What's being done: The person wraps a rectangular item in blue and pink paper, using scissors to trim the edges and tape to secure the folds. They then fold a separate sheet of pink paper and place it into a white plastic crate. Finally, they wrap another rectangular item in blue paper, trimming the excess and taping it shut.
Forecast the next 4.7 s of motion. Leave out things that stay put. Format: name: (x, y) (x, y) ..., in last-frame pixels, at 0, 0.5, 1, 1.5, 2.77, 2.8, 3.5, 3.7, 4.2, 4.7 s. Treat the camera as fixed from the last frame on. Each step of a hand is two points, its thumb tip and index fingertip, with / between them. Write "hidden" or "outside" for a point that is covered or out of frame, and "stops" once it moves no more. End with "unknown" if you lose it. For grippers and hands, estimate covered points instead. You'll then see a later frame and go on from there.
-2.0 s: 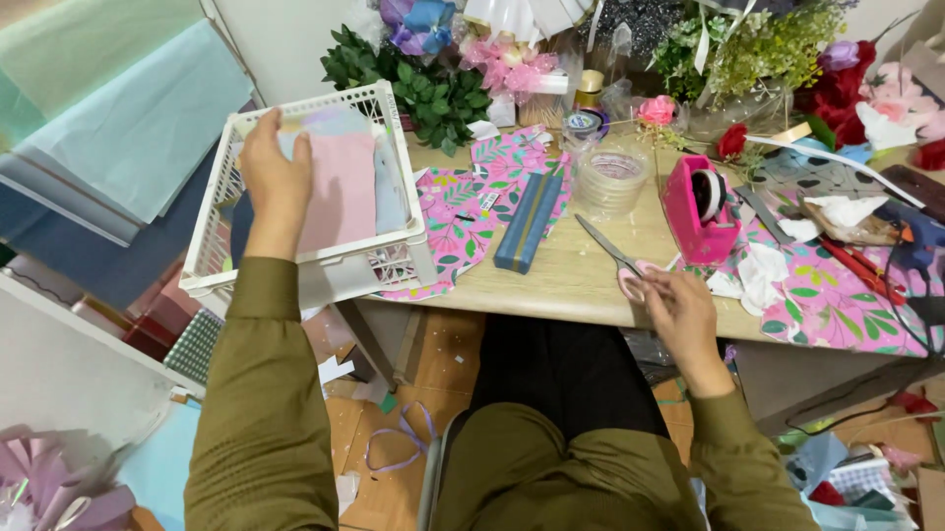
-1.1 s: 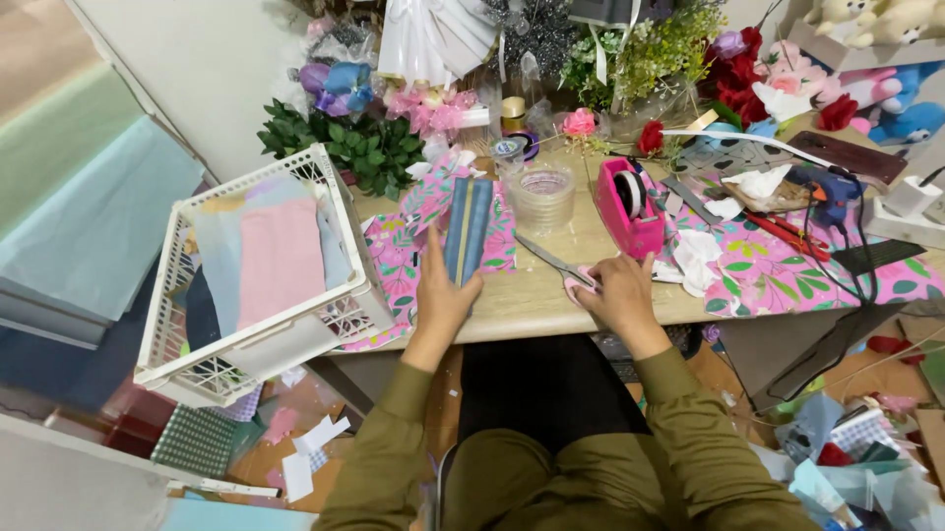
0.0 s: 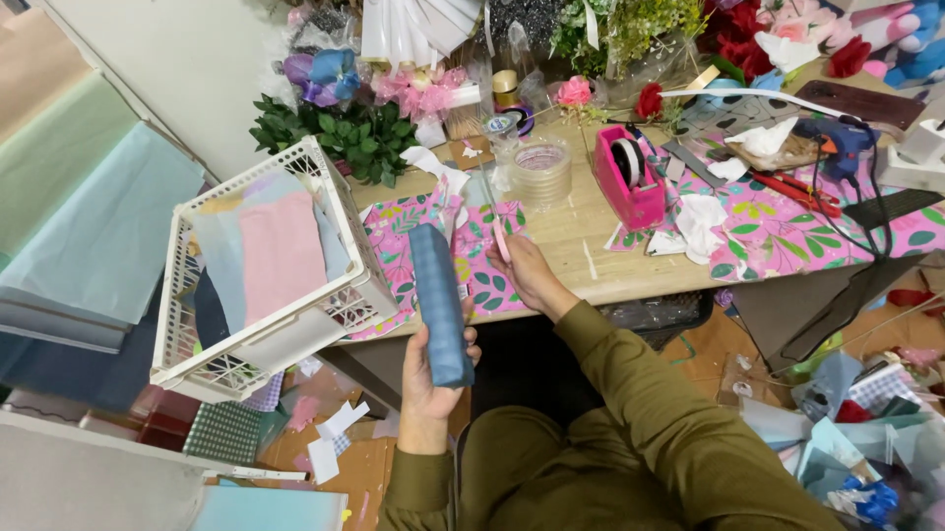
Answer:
blue wrapped box with gold stripe: (440, 305) (466, 337) (449, 334) (442, 354) (442, 232) (451, 242) (494, 307) (507, 313) (518, 320) (517, 320)
pink-handled scissors: (496, 224) (503, 238) (515, 282) (525, 260) (599, 272) (597, 278) (564, 364) (566, 361) (570, 361) (562, 371)
pink floral paper piece with barcode label: (484, 265) (507, 292) (503, 300) (501, 299) (483, 268) stops
left hand: (421, 318)/(464, 304) (487, 374)/(442, 322) (478, 368)/(424, 325) (468, 382)/(424, 346) (478, 258)/(426, 228) (484, 269)/(432, 239) (493, 336)/(464, 304) (499, 342)/(476, 309) (516, 352)/(490, 318) (518, 355)/(490, 322)
right hand: (499, 234)/(494, 241) (520, 258)/(528, 262) (533, 303)/(544, 286) (543, 278)/(547, 272) (597, 307)/(593, 301) (597, 313)/(592, 307) (620, 400)/(582, 413) (625, 395)/(578, 407) (605, 388)/(571, 406) (586, 412)/(566, 408)

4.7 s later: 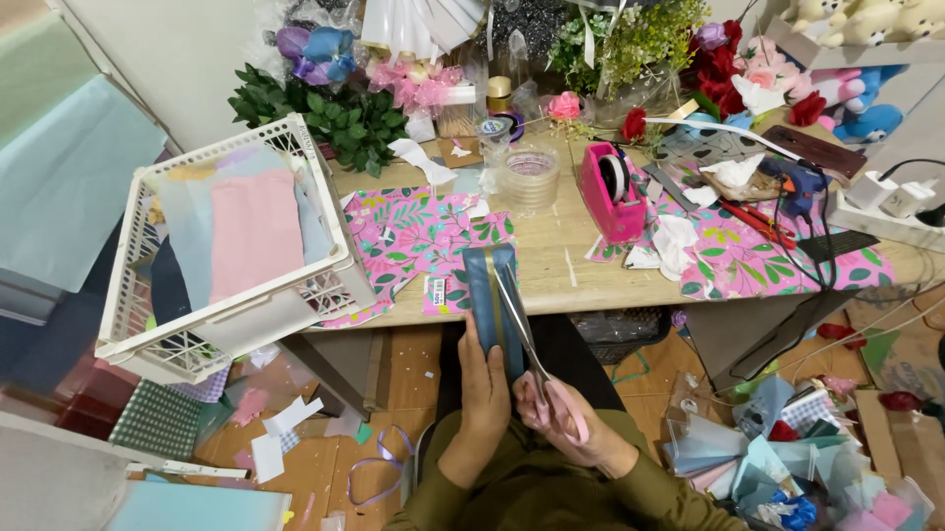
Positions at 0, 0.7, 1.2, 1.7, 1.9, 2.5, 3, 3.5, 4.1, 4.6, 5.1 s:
blue wrapped box with gold stripe: (493, 316) (486, 318) (453, 294) (435, 267) (437, 264) (434, 263) (477, 336) (543, 423) (522, 351) (512, 332) (518, 327)
pink-handled scissors: (536, 366) (519, 370) (555, 358) (571, 359) (573, 360) (586, 344) (587, 317) (619, 307) (596, 370) (570, 386) (550, 374)
left hand: (492, 350)/(467, 315) (487, 350)/(459, 317) (444, 311)/(430, 292) (444, 291)/(406, 264) (447, 286)/(407, 258) (463, 290)/(404, 267) (535, 349)/(491, 315) (496, 356)/(527, 350) (533, 358)/(494, 295) (534, 349)/(476, 287) (539, 362)/(477, 300)
right hand: (557, 404)/(536, 402) (529, 421)/(517, 405) (562, 421)/(554, 373) (591, 408)/(623, 373) (594, 412)/(623, 375) (598, 400)/(612, 370) (558, 350)/(556, 350) (617, 360)/(582, 335) (607, 434)/(626, 399) (596, 446)/(590, 420) (559, 432)/(574, 411)

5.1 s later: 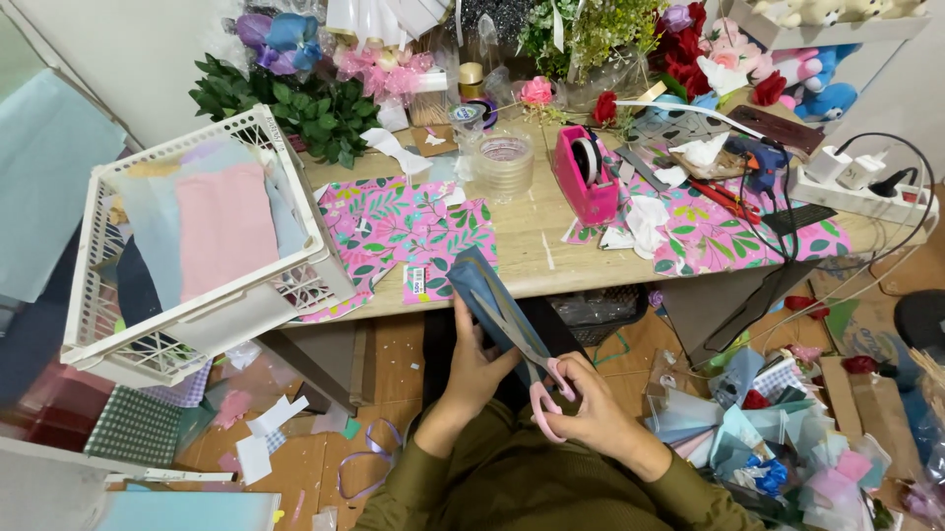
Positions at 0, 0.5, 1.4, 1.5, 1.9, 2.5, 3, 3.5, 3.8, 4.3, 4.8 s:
blue wrapped box with gold stripe: (499, 314) (510, 320) (500, 328) (499, 327) (476, 326) (456, 350) (450, 336) (478, 333) (494, 329) (473, 333) (441, 341)
pink-handled scissors: (532, 358) (533, 354) (531, 353) (531, 352) (543, 365) (563, 263) (533, 246) stops
left hand: (521, 347)/(457, 289) (529, 356)/(470, 294) (521, 354)/(463, 282) (521, 355)/(465, 283) (487, 356)/(447, 284) (454, 358)/(442, 319) (462, 337)/(430, 300) (492, 362)/(458, 315) (498, 359)/(476, 320) (490, 363)/(458, 315) (462, 357)/(471, 327)
right hand: (543, 415)/(557, 393) (543, 412)/(559, 388) (546, 404)/(572, 398) (548, 403)/(567, 398) (554, 385)/(548, 396) (574, 298)/(597, 280) (542, 264)/(560, 241) (492, 343)/(480, 280) (514, 342)/(500, 284) (531, 317)/(523, 285) (496, 351)/(498, 290)

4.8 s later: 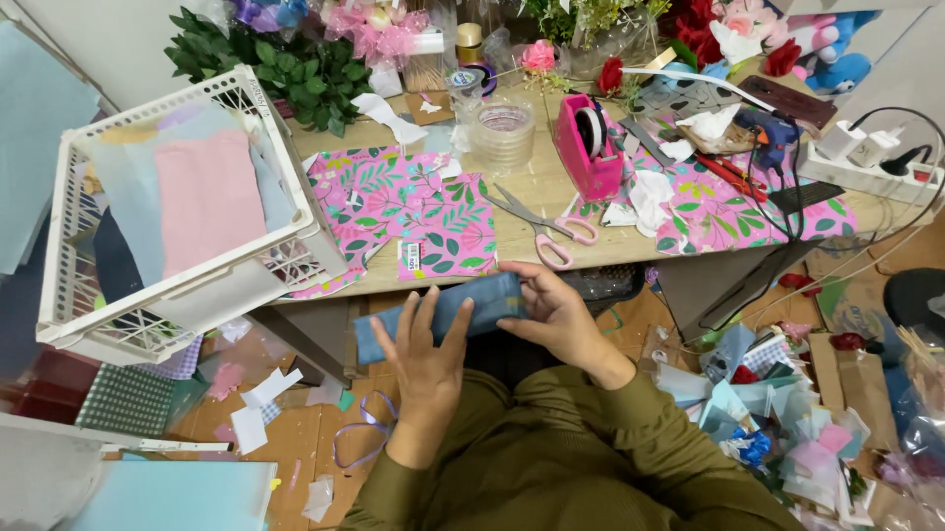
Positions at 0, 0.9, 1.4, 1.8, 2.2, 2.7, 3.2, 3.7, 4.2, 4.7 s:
blue wrapped box with gold stripe: (440, 317) (427, 298) (460, 319) (462, 316) (464, 316) (477, 314) (487, 284) (492, 290) (510, 378) (496, 393)
left hand: (461, 334)/(472, 304) (469, 302)/(436, 291) (509, 332)/(471, 308) (501, 321)/(470, 305) (501, 326)/(463, 303) (471, 306)/(476, 304) (456, 273)/(469, 274) (507, 320)/(411, 293) (527, 308)/(528, 301) (515, 297)/(514, 310)
right hand: (497, 328)/(500, 266) (517, 326)/(518, 299) (531, 349)/(542, 338) (539, 349)/(539, 315) (546, 342)/(546, 334) (571, 339)/(576, 342) (583, 291)/(586, 290) (564, 258)/(565, 260) (541, 266)/(542, 270) (548, 259)/(542, 261)

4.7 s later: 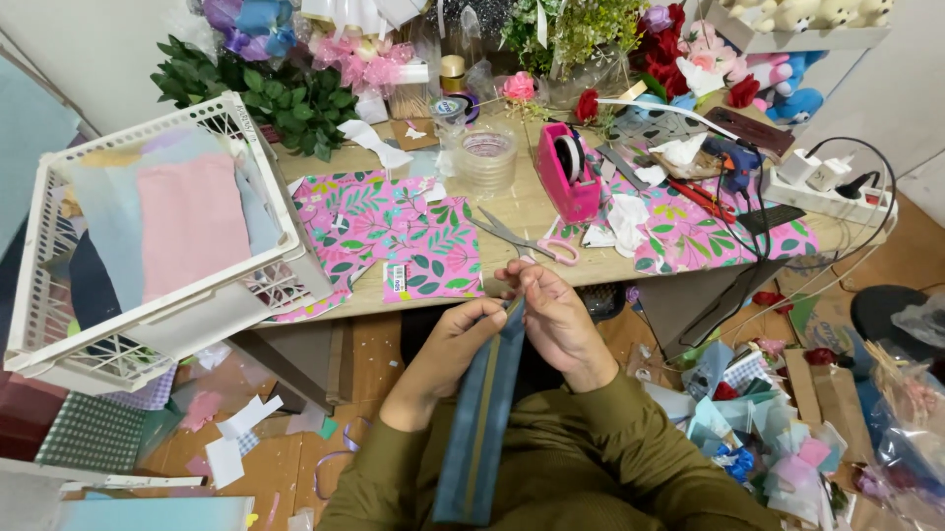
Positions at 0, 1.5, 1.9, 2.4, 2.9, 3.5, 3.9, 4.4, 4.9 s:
blue wrapped box with gold stripe: (481, 413) (502, 350) (495, 354) (496, 356) (496, 358) (469, 367) (471, 411) (466, 375) (508, 349)
left hand: (499, 317)/(498, 330) (453, 319)/(457, 313) (423, 322)/(423, 317) (433, 317)/(434, 314) (433, 318)/(437, 316) (392, 332)/(397, 331) (390, 368)/(394, 363) (384, 347)/(384, 345) (528, 358)/(482, 318)
right hand: (530, 279)/(524, 281) (559, 343)/(568, 364) (699, 196)/(693, 189) (665, 170)/(667, 169) (676, 164)/(681, 178) (626, 177)/(642, 177) (497, 273)/(510, 241) (521, 438)/(493, 336) (540, 375)/(540, 329)

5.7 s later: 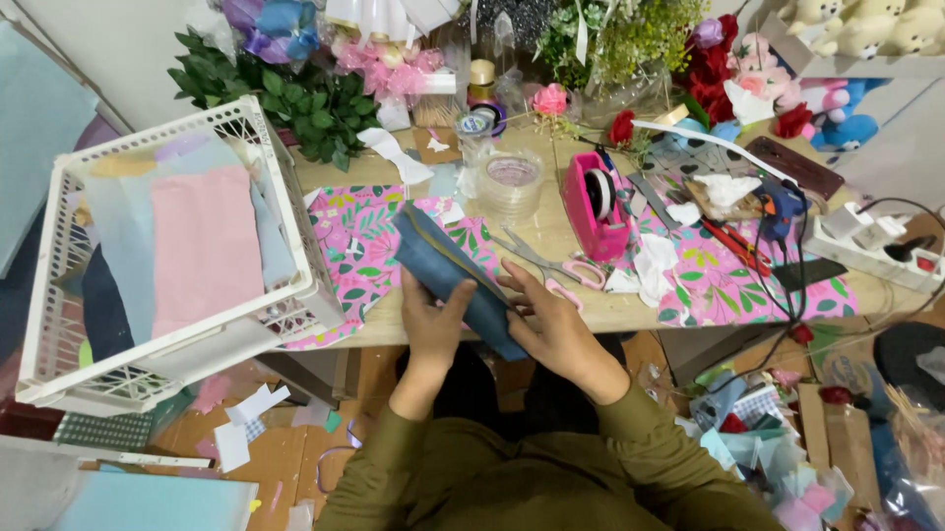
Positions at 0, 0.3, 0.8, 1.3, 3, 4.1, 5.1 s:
blue wrapped box with gold stripe: (461, 280) (466, 185) (441, 167) (382, 140) (397, 282) (480, 221) (452, 258)
left hand: (471, 279)/(427, 251) (486, 175)/(455, 157) (441, 163)/(428, 158) (433, 152)/(385, 143) (443, 299)/(392, 267) (440, 227)/(467, 227) (491, 268)/(484, 201)
right hand: (511, 317)/(504, 258) (486, 178)/(485, 137) (452, 145)/(453, 91) (455, 167)/(447, 145) unknown

